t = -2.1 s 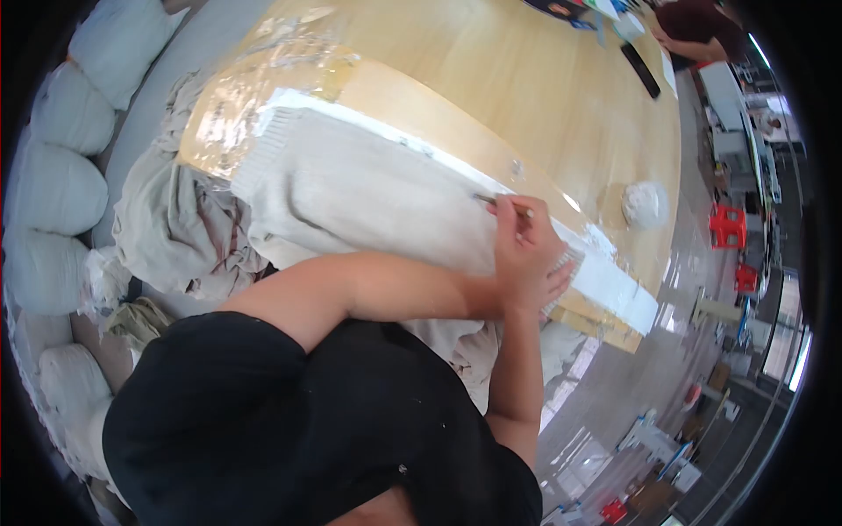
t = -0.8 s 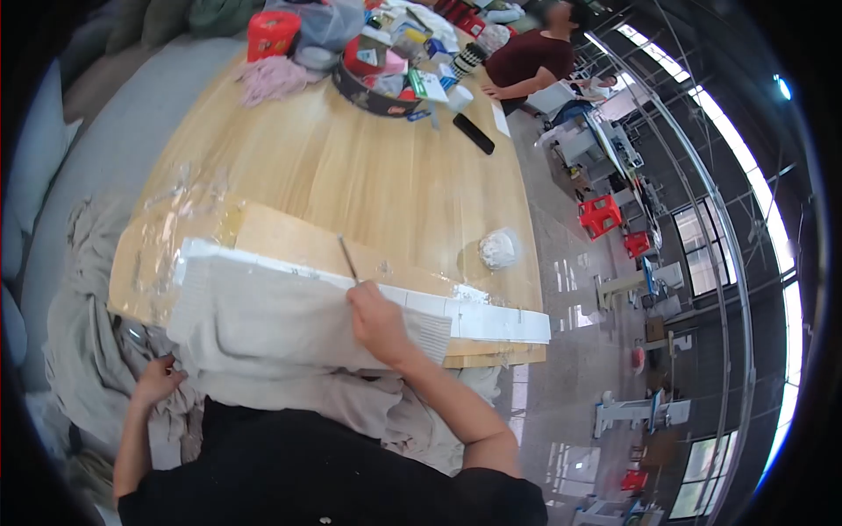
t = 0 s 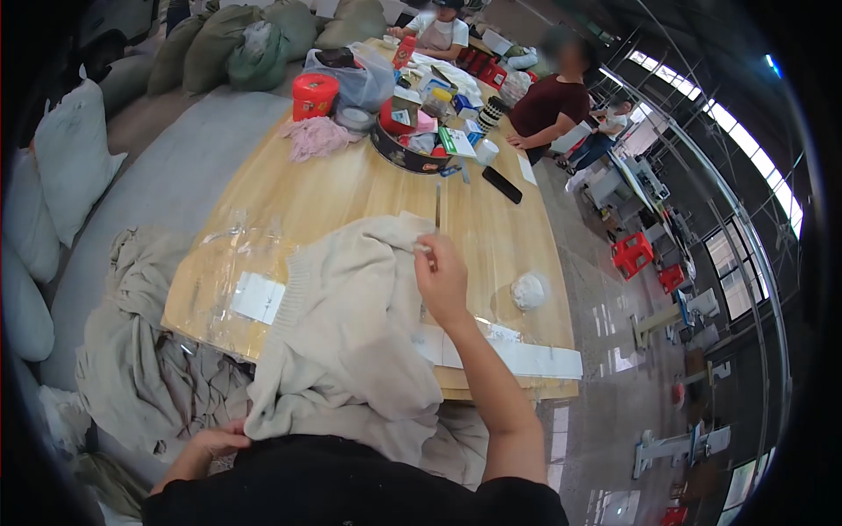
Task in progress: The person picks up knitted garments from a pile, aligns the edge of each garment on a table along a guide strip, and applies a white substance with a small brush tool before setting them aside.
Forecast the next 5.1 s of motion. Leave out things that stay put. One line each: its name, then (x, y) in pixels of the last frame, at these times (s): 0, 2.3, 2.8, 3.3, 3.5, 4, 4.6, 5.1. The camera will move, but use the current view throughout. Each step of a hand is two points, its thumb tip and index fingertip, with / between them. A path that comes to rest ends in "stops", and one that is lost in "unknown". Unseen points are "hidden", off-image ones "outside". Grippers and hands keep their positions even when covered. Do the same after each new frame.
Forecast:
small thin brush: (437, 221) hidden hidden hidden hidden (500, 316) (491, 331) (504, 334)
beige knitted garment: (349, 335) hidden hidden (466, 198) (444, 194) (372, 245) (365, 260) (369, 273)

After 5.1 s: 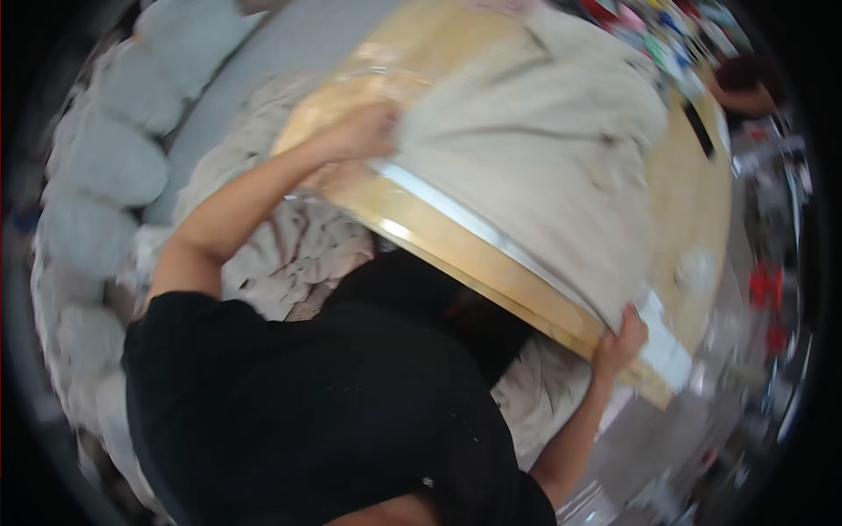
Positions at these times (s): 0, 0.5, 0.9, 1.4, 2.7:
small thin brush: (654, 309) (664, 320) (694, 352) (714, 283) (620, 301)
beige knitted garment: (546, 164) (567, 191) (578, 199) (573, 187) (535, 175)
left hand: (388, 146)/(396, 121) (605, 328)/(613, 327) (613, 324)/(622, 325) (587, 366)/(620, 336) (590, 339)/(606, 328)
right hand: (617, 333)/(627, 309) (636, 347)/(649, 326) (686, 361)/(697, 347) (719, 280)/(715, 284) (630, 299)/(630, 301)

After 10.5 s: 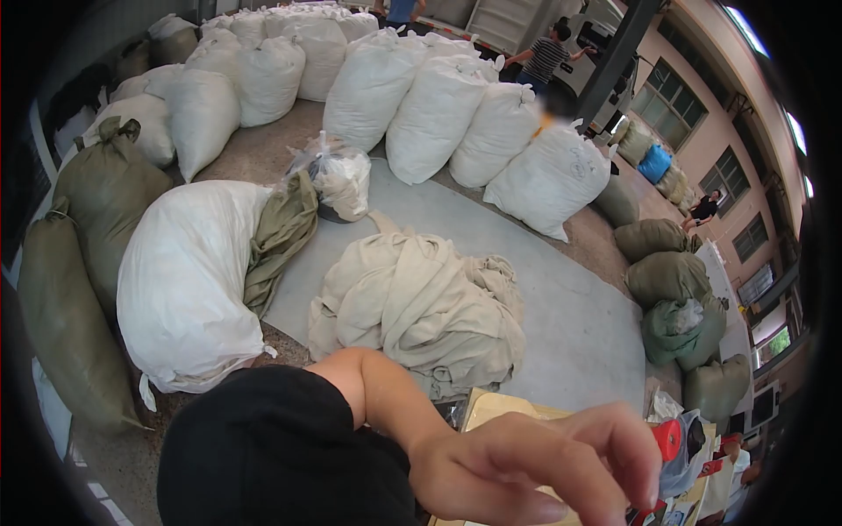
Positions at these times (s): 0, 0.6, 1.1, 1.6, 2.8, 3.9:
beige knitted garment: hidden hidden outside outside outside (365, 492)

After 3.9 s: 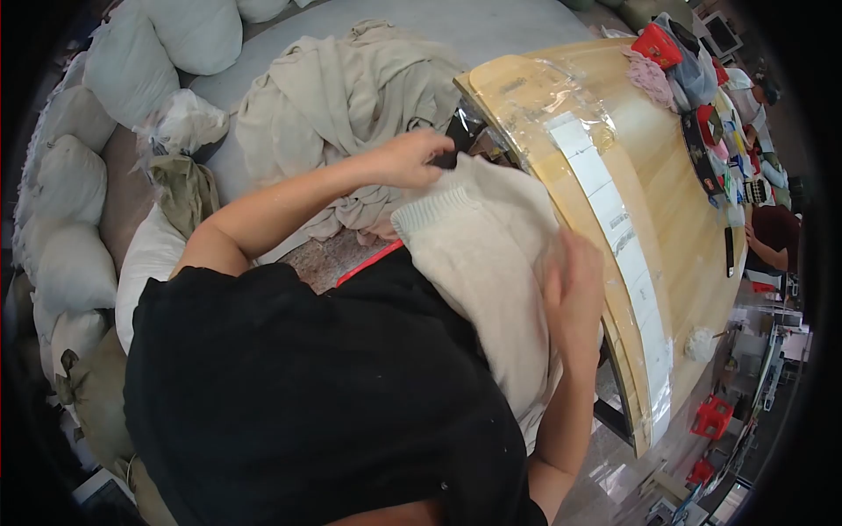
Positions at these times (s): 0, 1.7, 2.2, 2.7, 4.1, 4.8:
beige knitted garment: (493, 270) hidden hidden (603, 294) (630, 289) (640, 279)

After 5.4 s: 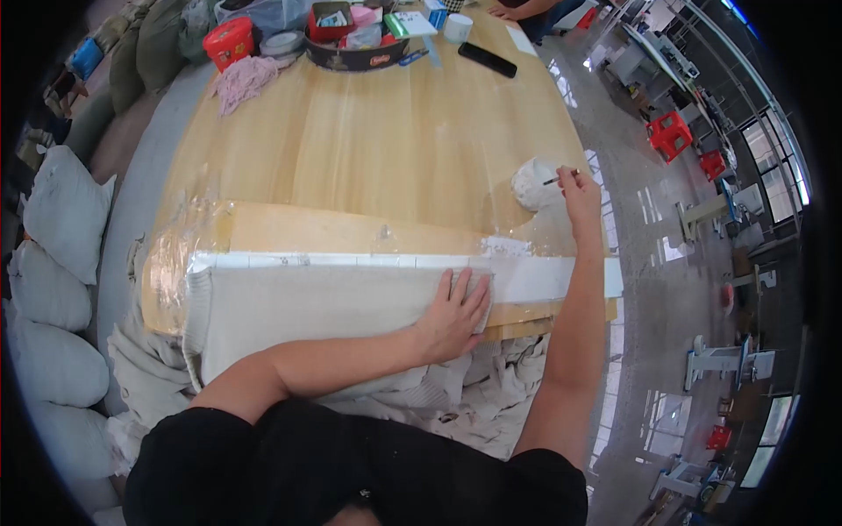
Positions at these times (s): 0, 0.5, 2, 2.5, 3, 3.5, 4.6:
small thin brush: (559, 178) (538, 266) (237, 276) (264, 248) (225, 299) hidden hidden
beige knitted garment: (329, 305) (325, 314) (262, 330) (219, 341) (229, 379) (227, 276) (286, 130)
left hand: (480, 337)/(484, 294) (479, 334)/(485, 294) (479, 318)/(487, 288) (383, 366)/(382, 327) (212, 397)/(187, 378) (319, 412)/(318, 411) (135, 78)/(154, 74)
right hand: (561, 169)/(558, 179) (563, 264)/(561, 260) (242, 271)/(243, 267) (283, 267)/(273, 259) (240, 301)/(234, 297) outside (559, 148)/(572, 135)

